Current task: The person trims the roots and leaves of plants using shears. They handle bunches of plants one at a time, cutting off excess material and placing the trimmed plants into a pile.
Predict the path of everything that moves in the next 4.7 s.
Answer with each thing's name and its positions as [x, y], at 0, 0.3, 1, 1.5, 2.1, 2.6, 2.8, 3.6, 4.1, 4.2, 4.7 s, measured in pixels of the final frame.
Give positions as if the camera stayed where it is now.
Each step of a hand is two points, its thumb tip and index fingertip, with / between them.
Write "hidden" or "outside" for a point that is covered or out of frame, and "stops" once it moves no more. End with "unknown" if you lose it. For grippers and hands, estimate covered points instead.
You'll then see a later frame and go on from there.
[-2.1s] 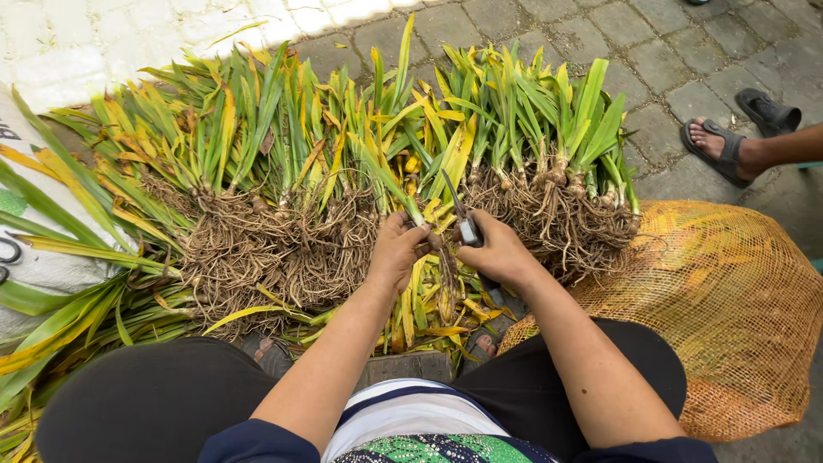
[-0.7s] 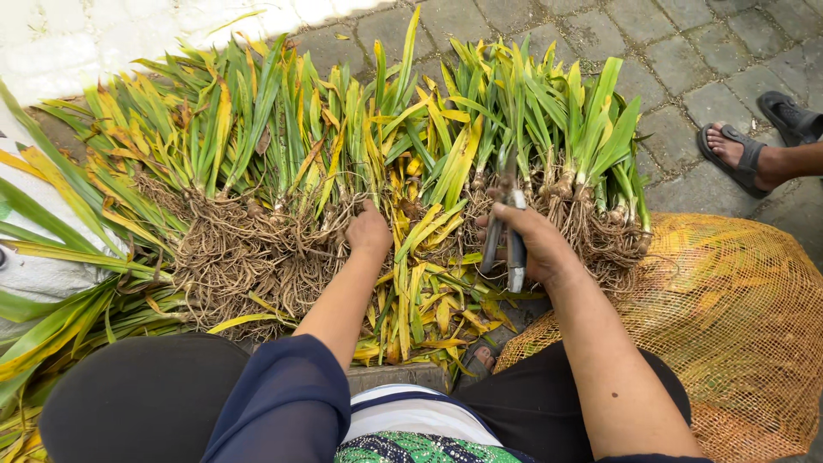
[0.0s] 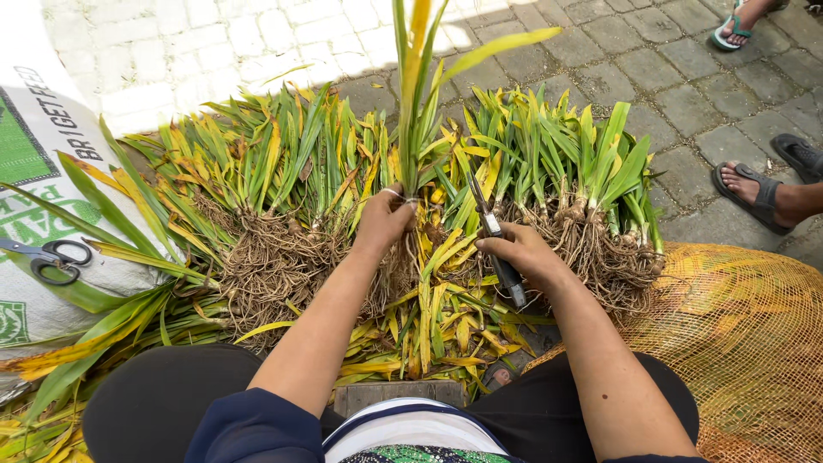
pruning shears: [494, 234] [471, 252] [474, 214] [476, 209] [480, 209] [466, 241] [466, 244] [454, 266] [458, 278] [463, 265] [434, 245]
long-leaved plant with bulb and roots: [409, 161] [399, 177] [450, 191] [446, 205] [436, 197] [426, 192] [440, 207] [405, 213] [368, 197] [377, 195] [414, 211]
left hand: [415, 209]/[408, 191] [392, 209]/[393, 193] [408, 238]/[416, 218] [408, 248]/[415, 221] [390, 238]/[393, 218] [376, 230]/[382, 210] [385, 234]/[393, 217] [398, 236]/[393, 217] [363, 216]/[357, 207] [372, 222]/[372, 207] [413, 240]/[409, 219]
right hand: [476, 255]/[481, 244] [461, 280]/[467, 244] [458, 236]/[462, 214] [451, 224]/[459, 214] [469, 229]/[473, 217] [477, 264]/[476, 228] [477, 266]/[474, 229] [472, 282]/[460, 261] [485, 294]/[477, 283] [477, 291]/[477, 274] [420, 267]/[425, 254]

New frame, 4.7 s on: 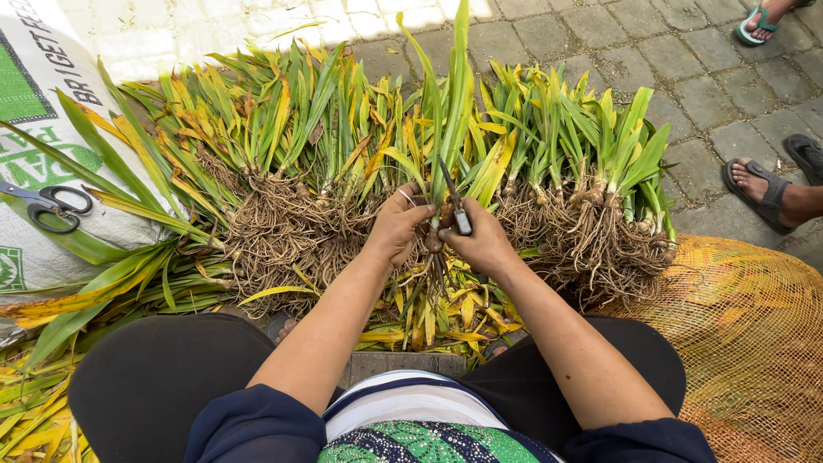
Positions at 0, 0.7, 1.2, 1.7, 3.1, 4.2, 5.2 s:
pruning shears: [459, 213] [483, 201] [522, 186] [550, 175] [533, 173] [495, 222] [516, 184]
long-leaved plant with bulb and roots: [440, 177] [457, 188] [501, 165] [531, 156] [506, 158] [390, 113] [488, 175]
left hand: [437, 208]/[433, 185] [444, 220]/[441, 194] [412, 245]/[416, 250] [391, 273]/[389, 275] [479, 256]/[475, 224] [406, 164]/[403, 154] [455, 241]/[458, 223]
right hand: [444, 235]/[449, 222] [450, 216]/[463, 211] [494, 190]/[507, 188] [517, 177]/[533, 172] [497, 176]/[514, 171] [495, 250]/[501, 240] [491, 197]/[499, 178]

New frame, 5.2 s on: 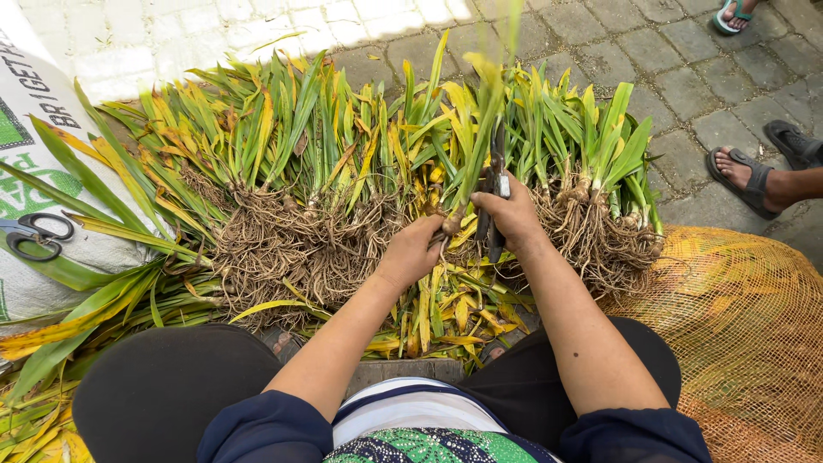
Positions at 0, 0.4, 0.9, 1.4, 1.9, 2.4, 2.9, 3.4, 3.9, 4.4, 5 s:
pruning shears: [496, 185] [479, 198] [460, 225] [476, 244] [484, 249] [476, 241] [525, 212] [525, 233] [518, 230] [516, 228] [508, 232]
long-leaved plant with bulb and roots: [469, 177] [454, 185] [440, 173] [457, 185] [468, 188] [455, 186] [457, 195] [454, 191] [444, 189] [449, 190] [445, 183]
left hand: [441, 244]/[443, 226] [447, 256]/[459, 231] [440, 246]/[436, 236] [454, 247]/[451, 241] [459, 255]/[458, 255] [454, 245]/[458, 233] [440, 229]/[442, 216] [427, 229]/[435, 216] [430, 220]/[429, 226] [437, 224]/[435, 230] [425, 210]/[430, 224]
right hand: [473, 199]/[480, 179] [452, 216]/[456, 198] [468, 254]/[479, 217] [487, 273]/[498, 250] [495, 273]/[505, 256] [489, 266]/[498, 251] [519, 239]/[532, 227] [505, 250]/[507, 233] [498, 249]/[498, 226] [498, 248]/[494, 226] [490, 255]/[482, 231]

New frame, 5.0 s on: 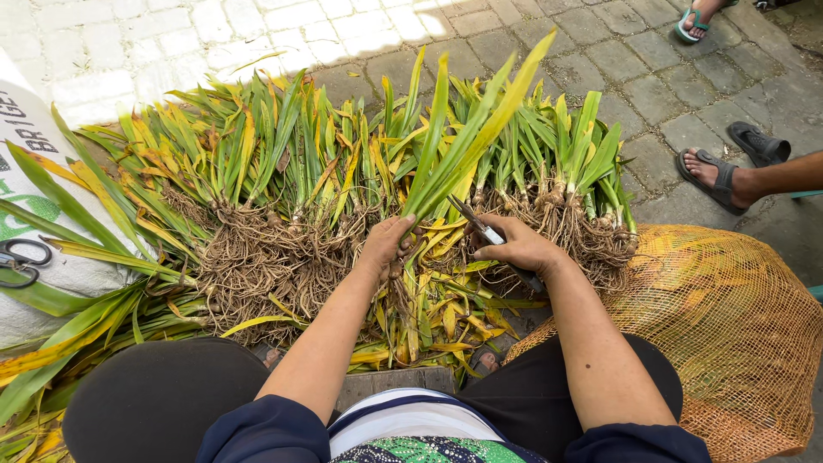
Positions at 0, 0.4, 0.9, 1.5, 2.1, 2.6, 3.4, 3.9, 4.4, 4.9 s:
pruning shears: [491, 235] [490, 234] [491, 236] [478, 232] [500, 233] [462, 233] [648, 186] [565, 216] [619, 196] [581, 186]
long-leaved plant with bulb and roots: [428, 192] [425, 198] [428, 199] [425, 195] [401, 218] [426, 192] [573, 181] [552, 183] [589, 175] [581, 154]
left hand: [411, 219]/[416, 232] [418, 219]/[418, 234] [425, 225]/[425, 236] [420, 225]/[418, 234] [403, 220]/[412, 217] [430, 204]/[431, 193] [411, 198]/[408, 193] [495, 219]/[493, 215] [430, 217]/[424, 208] [430, 201]/[424, 195]
right hand: [474, 258]/[466, 236] [477, 252]/[472, 233] [469, 255]/[468, 241] [462, 248]/[470, 247] [486, 254]/[491, 244] [449, 256]/[458, 237] [627, 190]/[635, 189] [559, 239]/[577, 230] [596, 204]/[627, 197] [567, 196]/[586, 180]

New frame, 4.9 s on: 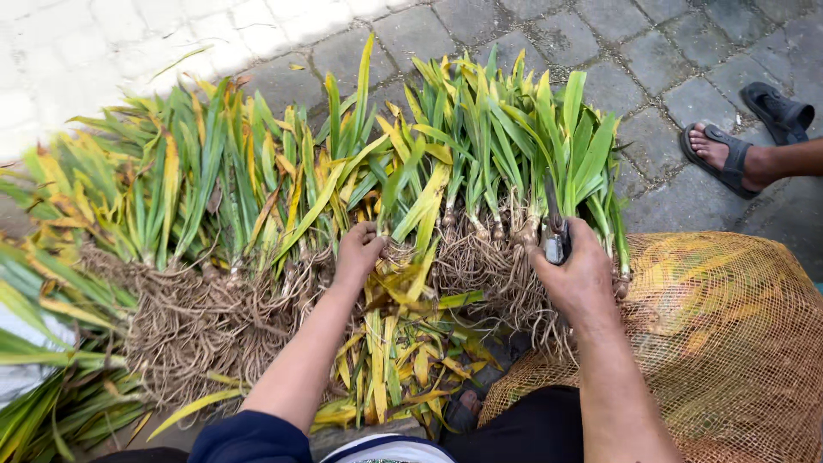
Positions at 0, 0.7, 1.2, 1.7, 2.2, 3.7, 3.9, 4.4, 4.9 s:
pruning shears: [556, 234] [446, 284] [574, 230] [500, 239] [394, 243] [384, 267] [377, 271] stops
small slender green plant: [392, 199] [411, 249] [560, 168] hidden hidden hidden hidden hidden hidden
narrow-leaved plant with tangled roots: hidden hidden [303, 227] [309, 222] [297, 219] [312, 196] [323, 202] [328, 209] [335, 200]
left hand: [384, 240]/[379, 228] [433, 269]/[432, 262] [304, 245]/[310, 235] [316, 246]/[298, 239] [285, 261]/[297, 242] [302, 247]/[300, 226] [309, 246]/[314, 226] [314, 257]/[330, 248] [311, 259]/[317, 223]
right hand: [538, 250]/[562, 224] [454, 310]/[457, 291] [553, 251]/[585, 241] [483, 269]/[495, 252] [389, 291]/[404, 255] [391, 308]/[402, 267] [380, 315]/[390, 278] [377, 300]/[383, 259] [388, 296]/[392, 262]

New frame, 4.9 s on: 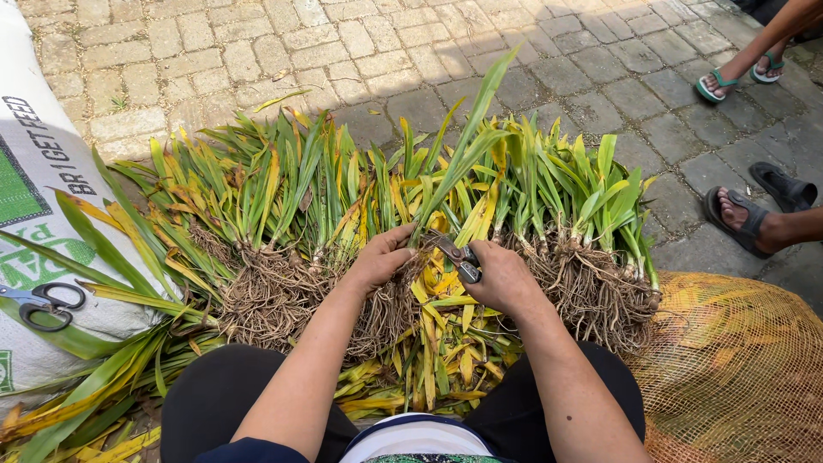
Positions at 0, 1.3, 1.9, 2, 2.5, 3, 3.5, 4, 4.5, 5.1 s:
pruning shears: [459, 258] [505, 251] [469, 263] [470, 264] [469, 265] [492, 234] [516, 252] [519, 245] [515, 244] [503, 251]
narrow-leaved plant with tangled roots: [428, 206] [420, 213] [454, 225] [455, 229] [457, 238] [440, 245] [420, 215] [440, 226] [434, 232] [398, 234]
left hand: [402, 250]/[409, 223] [406, 257]/[405, 228] [414, 268]/[429, 241] [414, 268]/[431, 244] [415, 275]/[432, 252] [410, 280]/[416, 256] [402, 253]/[401, 240] [409, 262]/[424, 258] [409, 263]/[417, 257] [393, 251]/[396, 245]
right hand: [467, 283]/[471, 257] [502, 279]/[522, 269] [469, 293]/[482, 281] [469, 294]/[481, 283] [474, 293]/[484, 286] [481, 261]/[490, 257] [500, 265]/[513, 250] [500, 259]/[498, 242] [494, 262]/[495, 250] [484, 267]/[492, 267]

